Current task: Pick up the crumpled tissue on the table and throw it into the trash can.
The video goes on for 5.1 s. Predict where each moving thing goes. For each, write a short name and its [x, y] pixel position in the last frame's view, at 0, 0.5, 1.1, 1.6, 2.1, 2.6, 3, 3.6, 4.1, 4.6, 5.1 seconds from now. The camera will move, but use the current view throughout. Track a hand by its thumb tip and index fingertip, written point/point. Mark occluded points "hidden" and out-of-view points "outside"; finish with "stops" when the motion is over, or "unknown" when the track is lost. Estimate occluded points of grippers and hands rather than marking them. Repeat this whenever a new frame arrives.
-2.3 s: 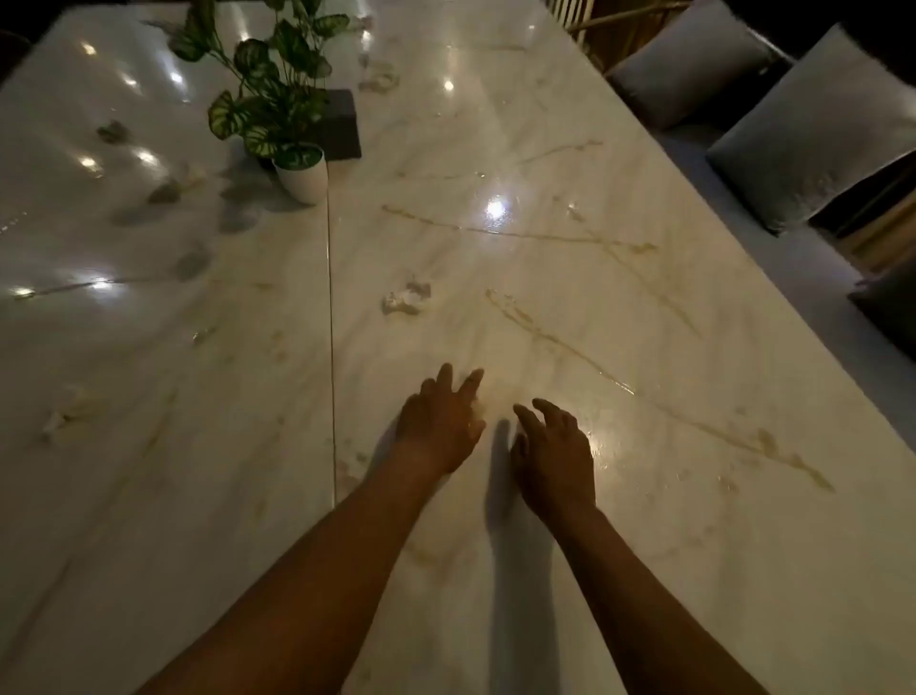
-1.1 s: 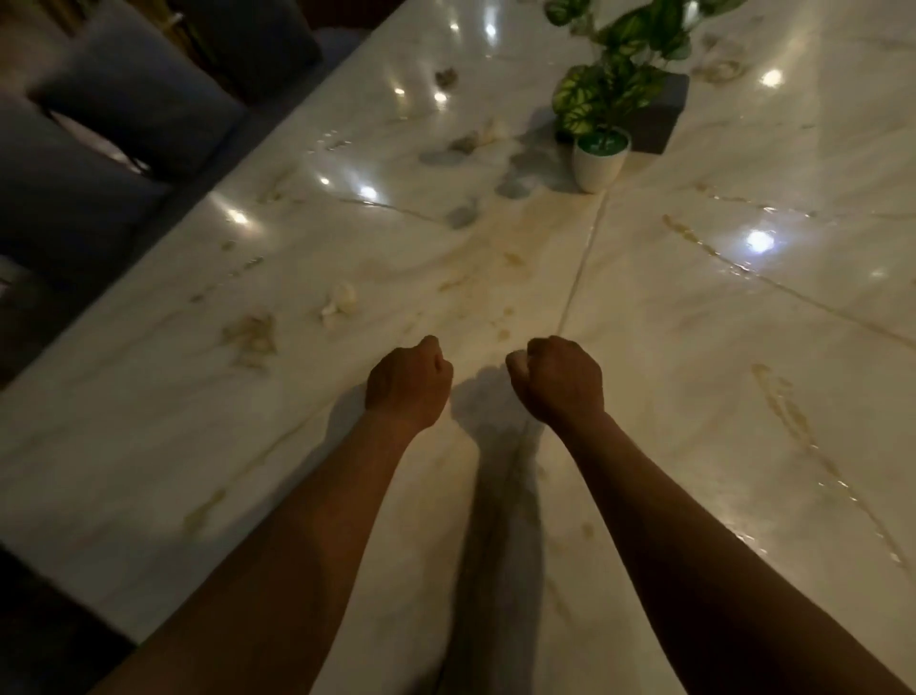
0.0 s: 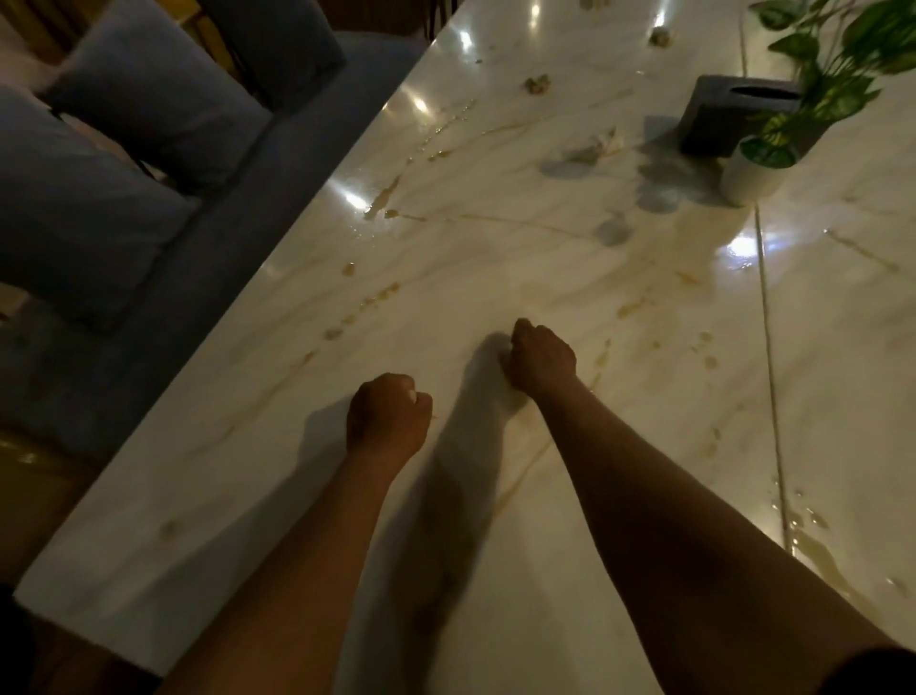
crumpled white tissue: [510, 348] [483, 388] [420, 369] [401, 366] [349, 315] [426, 220] [477, 152] hidden hidden hidden hidden
crumpled white tissue: [603, 145] [603, 145] [603, 145] [603, 145] [603, 145] [603, 145] [603, 145] [603, 145] [603, 145] [567, 115] [566, 23]
left hand: [411, 391]/[407, 416] [350, 358]/[334, 388] [288, 327]/[289, 326] [307, 256]/[317, 258] [310, 224]/[311, 241] [391, 147]/[396, 161] [454, 93]/[451, 107] [499, 58]/[519, 48] [537, 90]/[553, 87] [528, 52]/[523, 46] outside
right hand: [506, 348]/[519, 336] [474, 398]/[477, 397] [408, 358]/[396, 391] [379, 356]/[379, 349] [337, 300]/[333, 308] [416, 205]/[424, 202] [470, 138]/[480, 139] [512, 101]/[518, 112] [583, 120]/[613, 125] [561, 100]/[562, 108] [560, 9]/[555, 17]

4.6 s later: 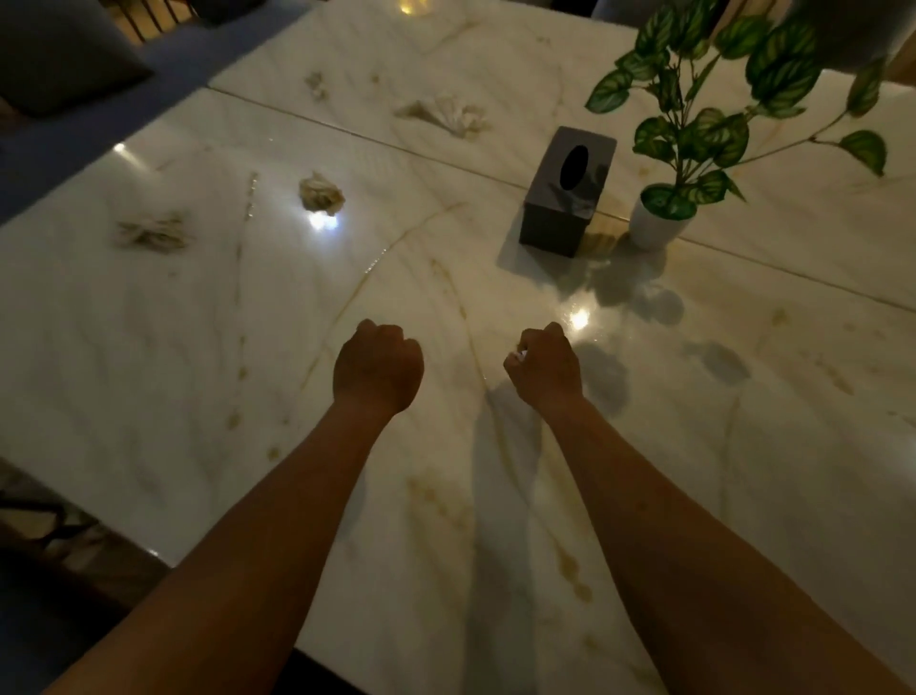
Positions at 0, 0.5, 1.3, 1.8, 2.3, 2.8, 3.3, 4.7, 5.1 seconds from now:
crumpled white tissue: [520, 353] [375, 299] [274, 237] hidden hidden hidden hidden hidden hidden
flat stained crumpled tissue: [155, 232] [155, 232] [173, 225] [251, 172] hidden hidden hidden hidden hidden
large crumpled white tissue: [445, 116] [445, 116] [445, 116] [445, 116] [445, 116] [445, 116] [409, 103] [192, 130] outside
small crumpled white tissue: [316, 86] [316, 86] [316, 86] [316, 86] [316, 86] [316, 86] [316, 86] [125, 126] outside
left hand: [396, 371]/[399, 377] [252, 275]/[247, 297] [173, 227]/[158, 222] [243, 171]/[244, 165] [320, 140]/[315, 146] [379, 131]/[369, 133] [374, 112]/[362, 121] [123, 119]/[135, 128] outside
right hand: [516, 354]/[520, 356] [364, 299]/[364, 310] [252, 222]/[267, 221] [299, 196]/[311, 177] [381, 148]/[377, 154] [422, 100]/[447, 85] [402, 95]/[412, 101] [157, 124]/[167, 139] outside

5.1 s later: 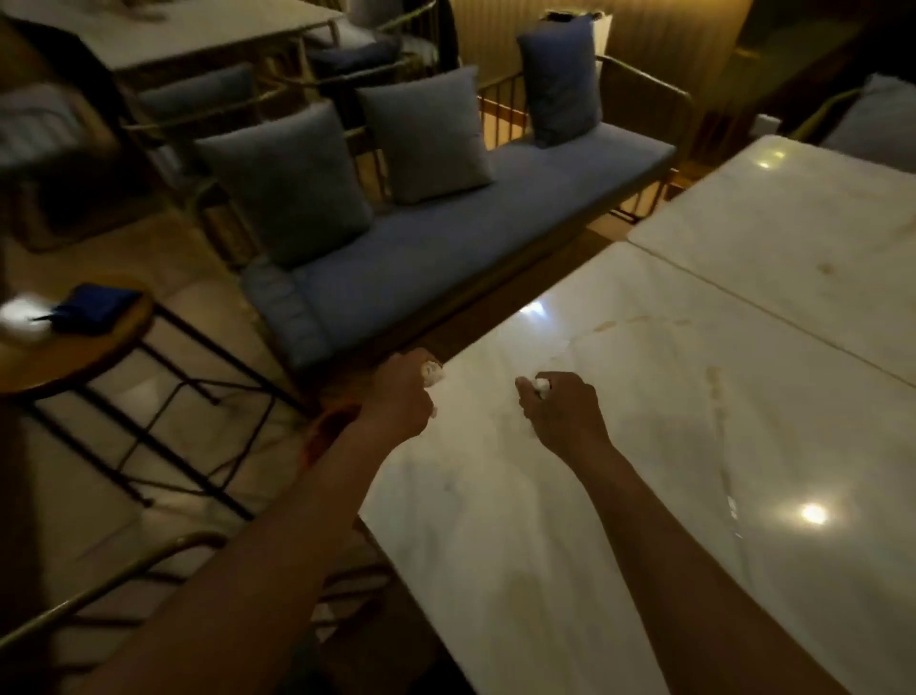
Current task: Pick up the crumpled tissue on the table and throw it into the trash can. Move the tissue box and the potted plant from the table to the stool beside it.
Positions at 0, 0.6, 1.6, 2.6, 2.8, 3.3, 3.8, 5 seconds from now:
large crumpled white tissue: [541, 385] [330, 363] [326, 408] hidden hidden hidden hidden hidden
small crumpled white tissue: [432, 374] [246, 380] hidden hidden hidden hidden hidden hidden
left hand: [428, 405]/[431, 370] [254, 382]/[252, 393] [273, 401]/[277, 398] [574, 366]/[569, 315] [754, 430]/[760, 363] outside outside outside
right hand: [522, 381]/[529, 412] [308, 353]/[322, 377] [317, 385]/[328, 378] [648, 372]/[671, 341] [859, 457]/[884, 433] outside outside outside

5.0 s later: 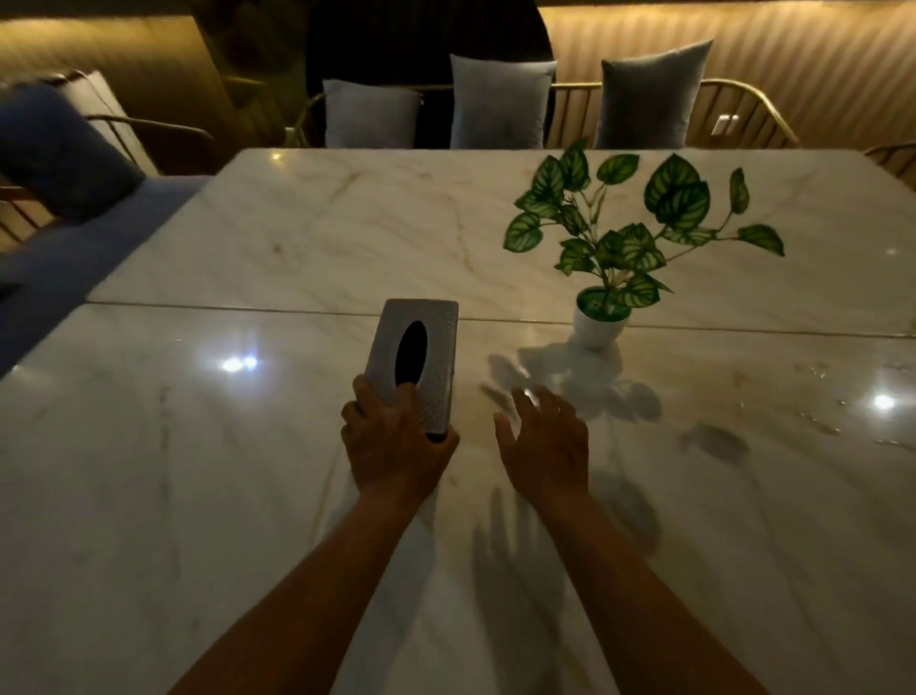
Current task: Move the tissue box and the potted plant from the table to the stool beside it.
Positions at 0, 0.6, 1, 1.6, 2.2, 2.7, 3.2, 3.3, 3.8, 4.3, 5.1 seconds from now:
gray tissue box: [412, 365] outside outside outside hidden outside outside outside stops
left hand: [450, 428]/[402, 390] outside outside unknown
right hand: [500, 413]/[516, 388] [25, 517]/[67, 451] outside outside outside outside outside outside outside outside [341, 524]/[382, 480]

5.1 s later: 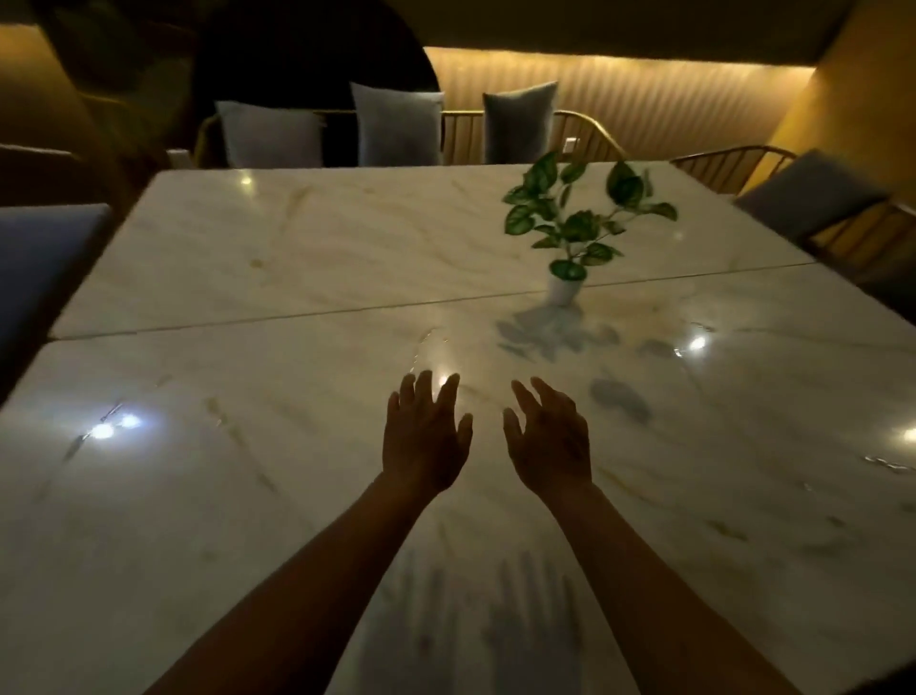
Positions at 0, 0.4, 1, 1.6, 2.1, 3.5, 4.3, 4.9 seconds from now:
leafy plant in a white pot: [567, 274] [567, 274] [572, 270] [575, 305] [465, 371] hidden hidden hidden
left hand: [469, 414]/[451, 373] [563, 355]/[539, 331] [545, 333]/[523, 314] [528, 339]/[511, 331] [401, 420]/[363, 395] unknown
right hand: [510, 409]/[519, 381] [592, 352]/[597, 335] [552, 272]/[582, 265] [555, 307]/[572, 305] [445, 397]/[463, 359] unknown

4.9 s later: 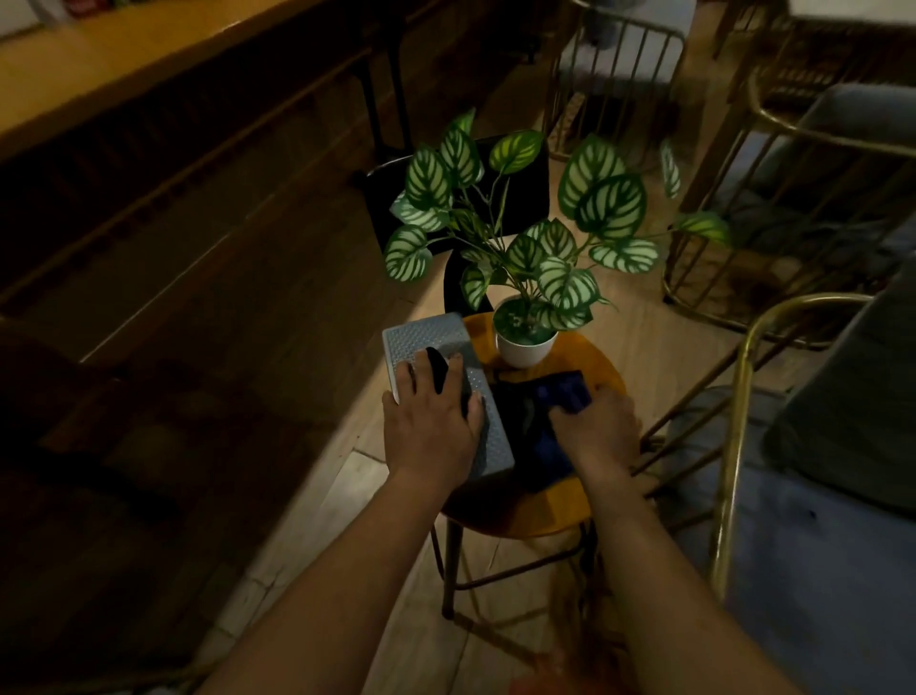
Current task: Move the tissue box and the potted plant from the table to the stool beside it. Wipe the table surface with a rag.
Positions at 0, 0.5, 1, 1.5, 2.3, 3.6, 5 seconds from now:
blue rag: [545, 423] [573, 469] outside hidden hidden hidden hidden
left hand: [474, 391]/[452, 349] [487, 434]/[473, 412] outside unknown
right hand: [552, 405]/[594, 394] [574, 465]/[581, 461] outside unknown

